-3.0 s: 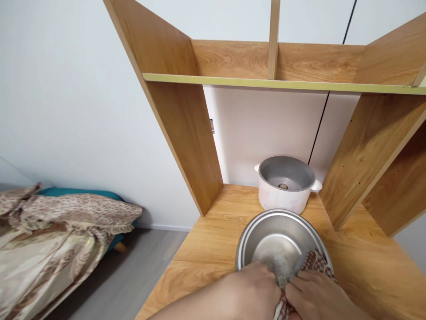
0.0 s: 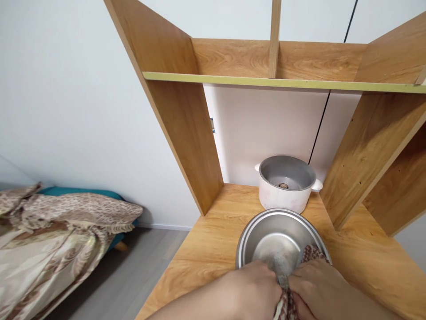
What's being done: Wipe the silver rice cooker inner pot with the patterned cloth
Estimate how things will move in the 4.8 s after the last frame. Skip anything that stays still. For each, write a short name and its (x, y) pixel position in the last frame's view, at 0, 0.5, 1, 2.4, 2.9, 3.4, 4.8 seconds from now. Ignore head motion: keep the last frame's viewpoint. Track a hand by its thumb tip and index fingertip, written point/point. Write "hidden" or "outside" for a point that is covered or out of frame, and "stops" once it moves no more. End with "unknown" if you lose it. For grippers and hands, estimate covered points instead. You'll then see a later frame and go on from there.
left hand: outside/(259, 317) outside/(260, 315) outside/(262, 319) (269, 319)/(258, 312) outside/(258, 312) outside/(258, 311) outside/(258, 313)

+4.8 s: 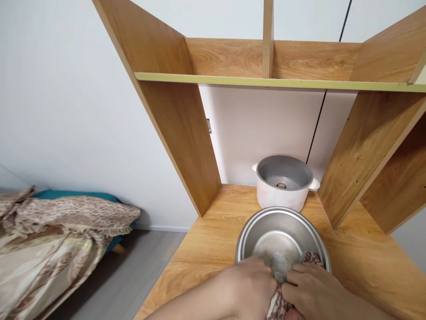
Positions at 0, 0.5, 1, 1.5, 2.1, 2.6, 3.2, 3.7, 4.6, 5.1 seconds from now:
brown and white patterned cloth: (308, 259) (287, 286) (287, 286) (282, 295) (281, 297) (279, 303) (279, 303) (277, 306) (278, 304) (284, 300)
left hand: outside/(256, 313) outside/(256, 313) outside/(256, 315) outside/(257, 312) outside/(255, 316) outside stops
right hand: outside/(290, 304) outside/(301, 306) outside/(299, 301) outside/(294, 300) outside/(293, 304) outside/(289, 307) outside/(291, 307) (272, 308)/(287, 307) (275, 318)/(292, 308) outside/(302, 314)

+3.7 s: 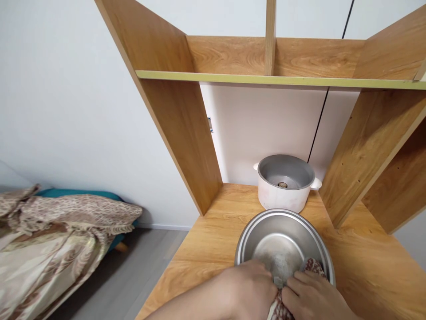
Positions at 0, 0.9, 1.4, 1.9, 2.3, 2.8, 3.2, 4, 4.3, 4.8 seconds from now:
brown and white patterned cloth: (279, 305) (280, 302) (285, 298) (284, 299) (280, 304) (280, 304) (289, 294) (286, 298) (284, 300) (281, 302)
right hand: (273, 306)/(289, 306) (277, 316)/(294, 306) outside/(303, 313) outside/(297, 309) unknown

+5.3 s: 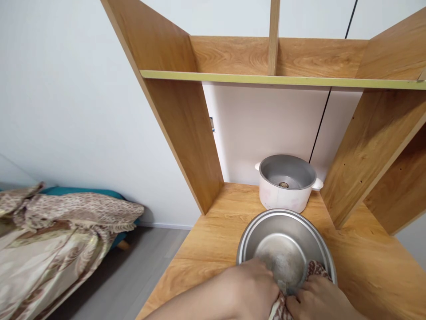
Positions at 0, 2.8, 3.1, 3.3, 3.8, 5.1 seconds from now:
right hand: (282, 305)/(296, 310) (288, 312)/(297, 315) stops

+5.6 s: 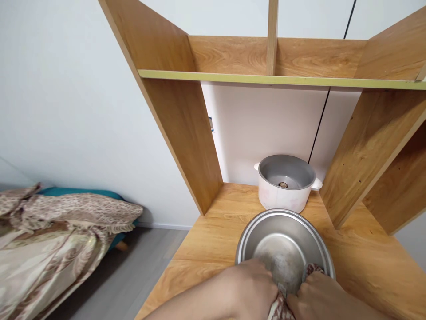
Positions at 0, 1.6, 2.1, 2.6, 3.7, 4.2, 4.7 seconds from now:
right hand: (287, 316)/(298, 313) (291, 315)/(297, 313) (285, 314)/(296, 318) (283, 312)/(298, 314) (287, 309)/(293, 303) (282, 301)/(295, 306) (281, 299)/(291, 305)

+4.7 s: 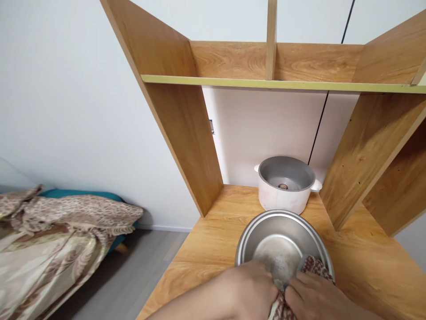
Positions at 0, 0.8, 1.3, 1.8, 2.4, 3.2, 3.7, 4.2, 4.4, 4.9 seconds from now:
brown and white patterned cloth: (281, 305) (287, 298) (285, 301) (281, 305) stops
right hand: (281, 301)/(291, 308) outside/(293, 298) (287, 317)/(296, 303) unknown

